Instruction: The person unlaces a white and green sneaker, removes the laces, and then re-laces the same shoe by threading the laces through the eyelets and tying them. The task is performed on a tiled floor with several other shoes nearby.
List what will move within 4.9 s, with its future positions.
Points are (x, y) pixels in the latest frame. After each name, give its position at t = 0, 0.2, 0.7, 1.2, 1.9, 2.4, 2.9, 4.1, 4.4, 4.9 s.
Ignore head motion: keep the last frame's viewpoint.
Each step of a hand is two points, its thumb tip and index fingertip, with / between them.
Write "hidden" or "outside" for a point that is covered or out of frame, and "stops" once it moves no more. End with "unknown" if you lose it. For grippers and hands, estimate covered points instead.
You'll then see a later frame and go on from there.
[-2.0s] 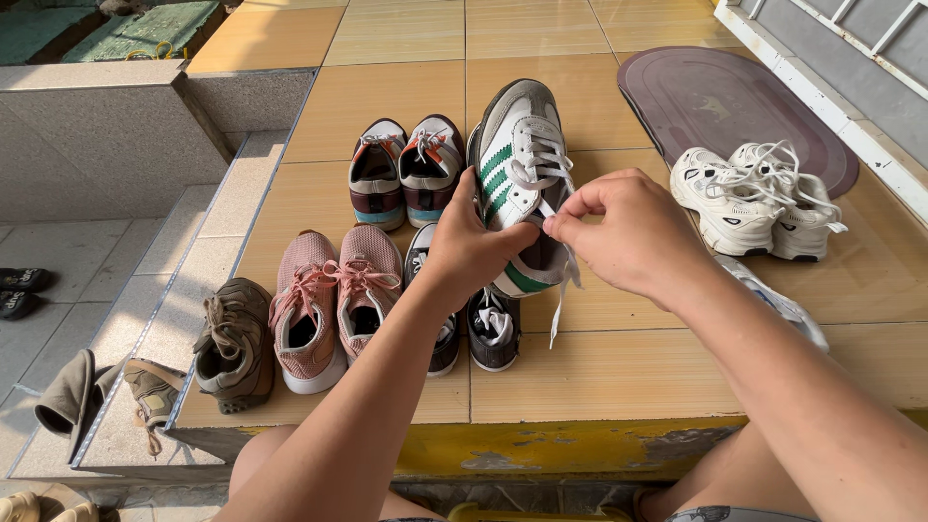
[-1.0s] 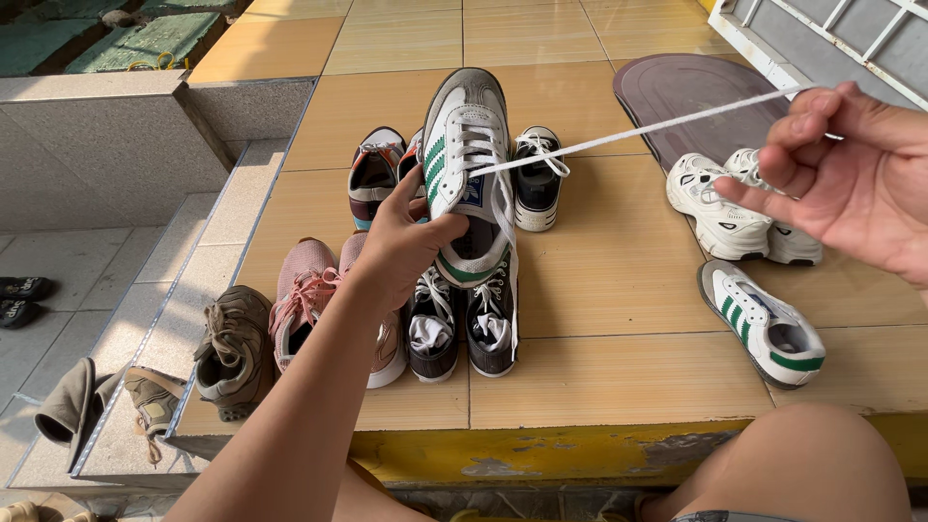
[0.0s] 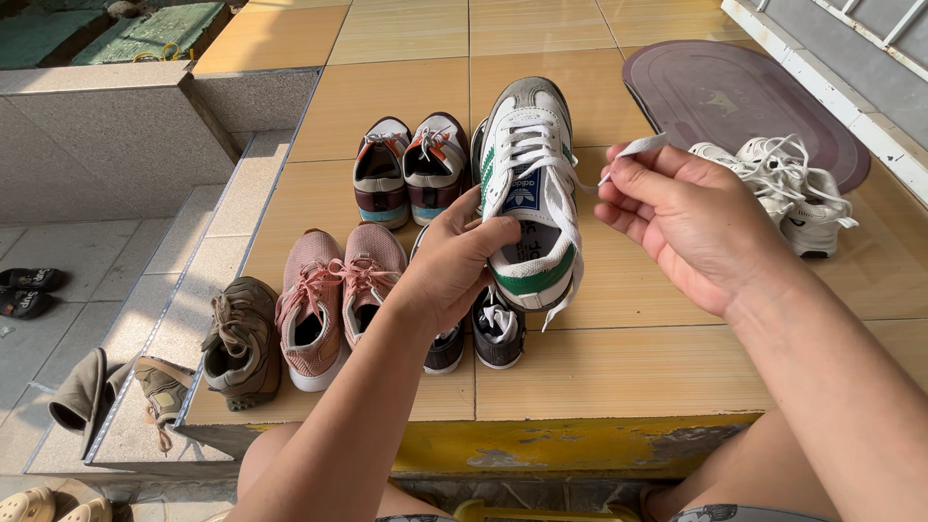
white sneaker with green stripes: (528, 191) (532, 191) (543, 189) (536, 189) (527, 168) (541, 178) (538, 187) (441, 134) (460, 131) (499, 125)
white shoelace: (580, 177) (579, 171) (583, 169) (578, 175) (561, 165) (569, 168) (575, 180) (488, 174) (511, 196) (557, 180)
left hand: (515, 229)/(513, 186) (521, 227)/(521, 188) (528, 228)/(529, 186) (528, 226)/(529, 186) (538, 221)/(487, 171) (547, 220)/(503, 174) (565, 225)/(509, 189) (473, 166)/(398, 149) (497, 176)/(432, 141) (548, 188)/(447, 128)
right hand: (619, 167)/(609, 164) (618, 157)/(614, 158) (598, 160)/(600, 156) (591, 193)/(579, 178) (529, 256)/(523, 248) (589, 195)/(610, 169) (597, 195)/(591, 177) (510, 256)/(507, 253) (559, 183)/(551, 181) (569, 173)/(601, 156)

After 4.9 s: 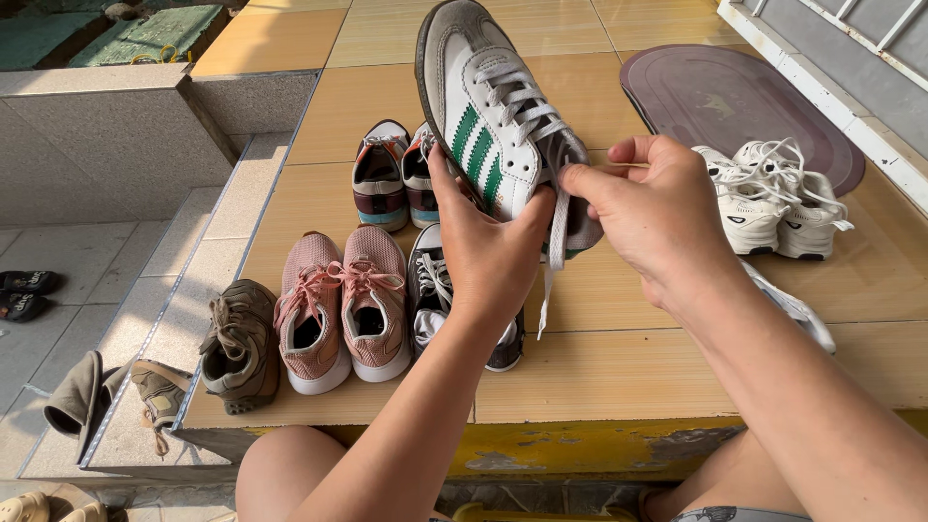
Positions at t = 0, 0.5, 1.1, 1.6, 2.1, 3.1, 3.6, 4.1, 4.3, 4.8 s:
white sneaker with green stripes: (500, 128) (514, 136) (532, 142) (540, 141) (530, 147) (517, 150) (446, 174) (478, 196) (501, 196) (553, 193)
white shoelace: (557, 181) (579, 180) (599, 190) (595, 192) (584, 196) (581, 195) (529, 167) (580, 223) (564, 230) (603, 173)
left hand: (548, 189)/(448, 130) (582, 204)/(446, 161) (609, 210)/(463, 169) (603, 207)/(475, 156) (581, 206)/(472, 159) (555, 221)/(455, 154) (481, 217)/(385, 178) (491, 239)/(437, 196) (509, 243)/(462, 191) (571, 251)/(487, 168)
right hand: (569, 174)/(600, 158) (594, 172)/(628, 180) (617, 160)/(643, 175) (608, 163)/(631, 164) (604, 181)/(626, 172) (592, 200)/(576, 227) (609, 166)/(592, 217) (671, 135)/(647, 130) (639, 184)/(625, 189) (594, 178)/(595, 177)

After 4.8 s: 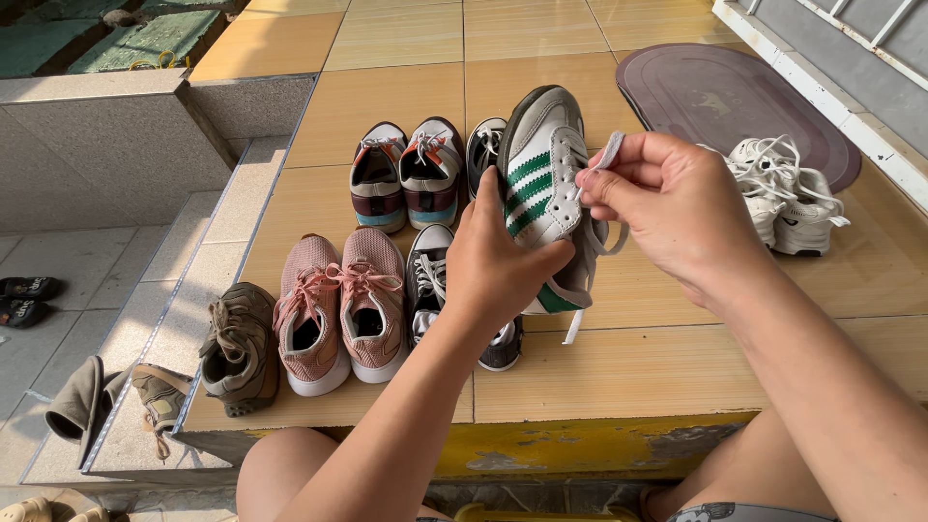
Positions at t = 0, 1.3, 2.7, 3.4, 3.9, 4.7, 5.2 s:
white sneaker with green stripes: (548, 191) (569, 224) (570, 201) (512, 170) (536, 180) (563, 298) (565, 266)
white shoelace: (597, 171) (588, 195) (594, 172) (562, 229) (556, 180) (595, 262) (583, 241)
left hand: (566, 249)/(482, 168) (597, 253)/(520, 186) (581, 237)/(521, 191) (522, 206)/(460, 149) (528, 219)/(479, 145) (560, 261)/(557, 247) (548, 242)/(536, 237)
right hand: (588, 176)/(590, 175) (582, 204)/(581, 193) (582, 216)/(590, 197) (643, 320)/(654, 316) (606, 216)/(618, 215) (595, 257)/(606, 253) (599, 241)/(614, 243)

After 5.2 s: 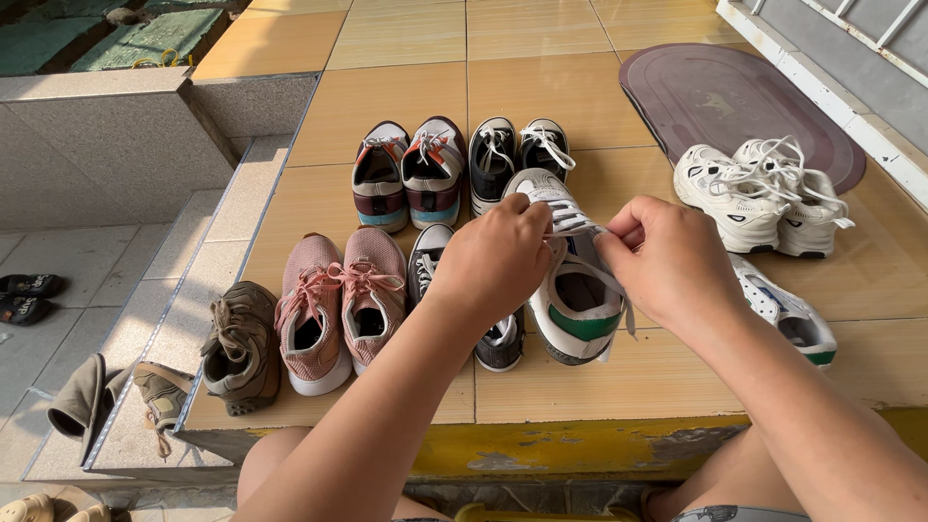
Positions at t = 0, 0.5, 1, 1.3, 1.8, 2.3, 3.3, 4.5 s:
white sneaker with green stripes: (566, 264) (562, 239) (558, 220) (532, 212) (535, 196) (555, 175) (539, 259) (556, 295)
white shoelace: (583, 239) (591, 221) (577, 234) (558, 237) (602, 195) (569, 178) (560, 274) (552, 261)
left hand: (549, 239)/(536, 235) (574, 260)/(504, 223) (547, 245)/(500, 193) (522, 234)/(478, 186) (525, 244)/(476, 175) (550, 226)/(499, 168) (554, 288)/(545, 309) (543, 278)/(553, 293)
right hand: (600, 239)/(615, 240) (607, 225)/(621, 224) (579, 252)/(595, 251) (582, 273)/(608, 274) (710, 161)/(665, 202) (580, 245)/(585, 253) (576, 261)/(574, 275) (560, 235)/(555, 229)

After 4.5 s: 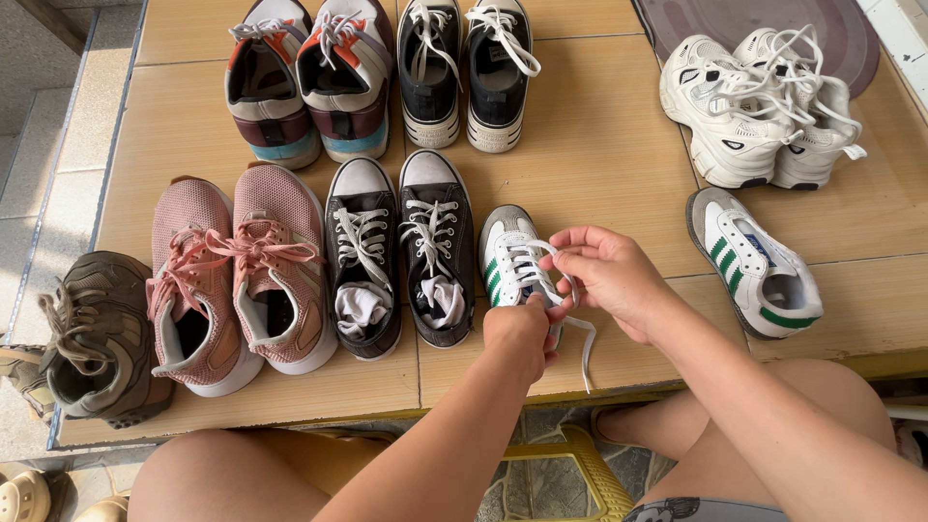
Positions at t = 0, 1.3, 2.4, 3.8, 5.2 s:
white shoelace: (548, 283) (557, 284) (554, 309) stops
left hand: (537, 298)/(549, 317) (555, 263)/(550, 273) (476, 304)/(468, 304) (559, 297)/(552, 298) (524, 305)/(523, 311)
right hand: (559, 258)/(552, 247) (570, 264)/(562, 257) (618, 309)/(626, 279) (569, 287)/(565, 299) (596, 318)/(601, 316)

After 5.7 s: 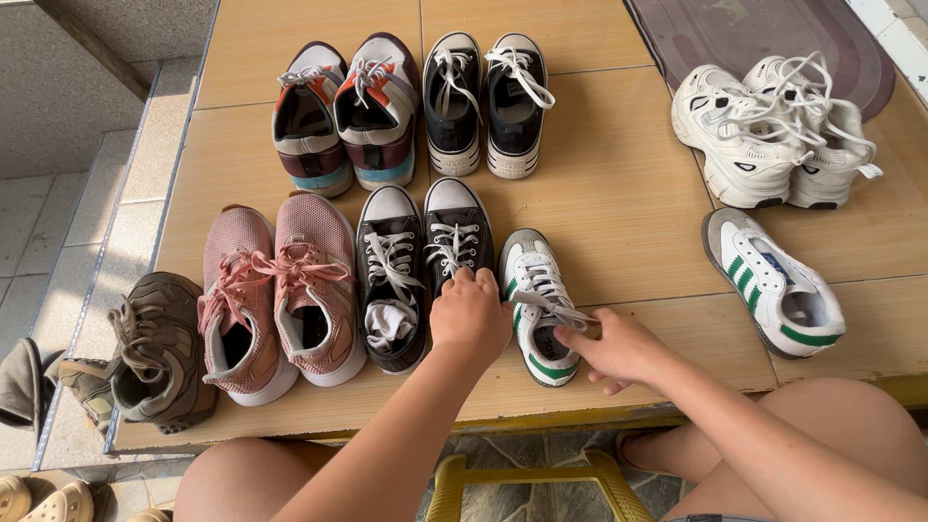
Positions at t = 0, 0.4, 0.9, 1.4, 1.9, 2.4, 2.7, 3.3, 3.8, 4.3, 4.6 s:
white sneaker with green stripes: (538, 304) (536, 271) (516, 271) (458, 305) (468, 342) outside stops
white sneaker with green stripes: (773, 281) (773, 281) (773, 281) (690, 299) (665, 382) (563, 437) outside outside outside outside outside
white shoelace: (547, 300) (546, 259) (523, 262) (461, 286) (474, 305) (493, 353) (512, 399) outside stops
white shoelace: hidden hidden hidden hidden hidden hidden hidden hidden (554, 348) (553, 352) (625, 307)
left hand: (507, 308)/(484, 294) (469, 354)/(473, 317) (490, 322)/(486, 305) (497, 328)/(482, 309) (512, 347)/(491, 333) (511, 304)/(482, 303) (518, 348)/(499, 303) (534, 368)/(514, 270) (517, 352)/(476, 249) (524, 338)/(504, 288) (536, 362)/(476, 245)
right hand: (566, 333)/(588, 327) (566, 291)/(572, 283) (592, 297)/(599, 266) (715, 353)/(714, 334) (619, 388)/(633, 382) (531, 396)/(528, 350) (502, 443)/(499, 384) (556, 357)/(564, 281) (613, 311)/(584, 274) (575, 348)/(572, 311) (546, 383)/(551, 328)

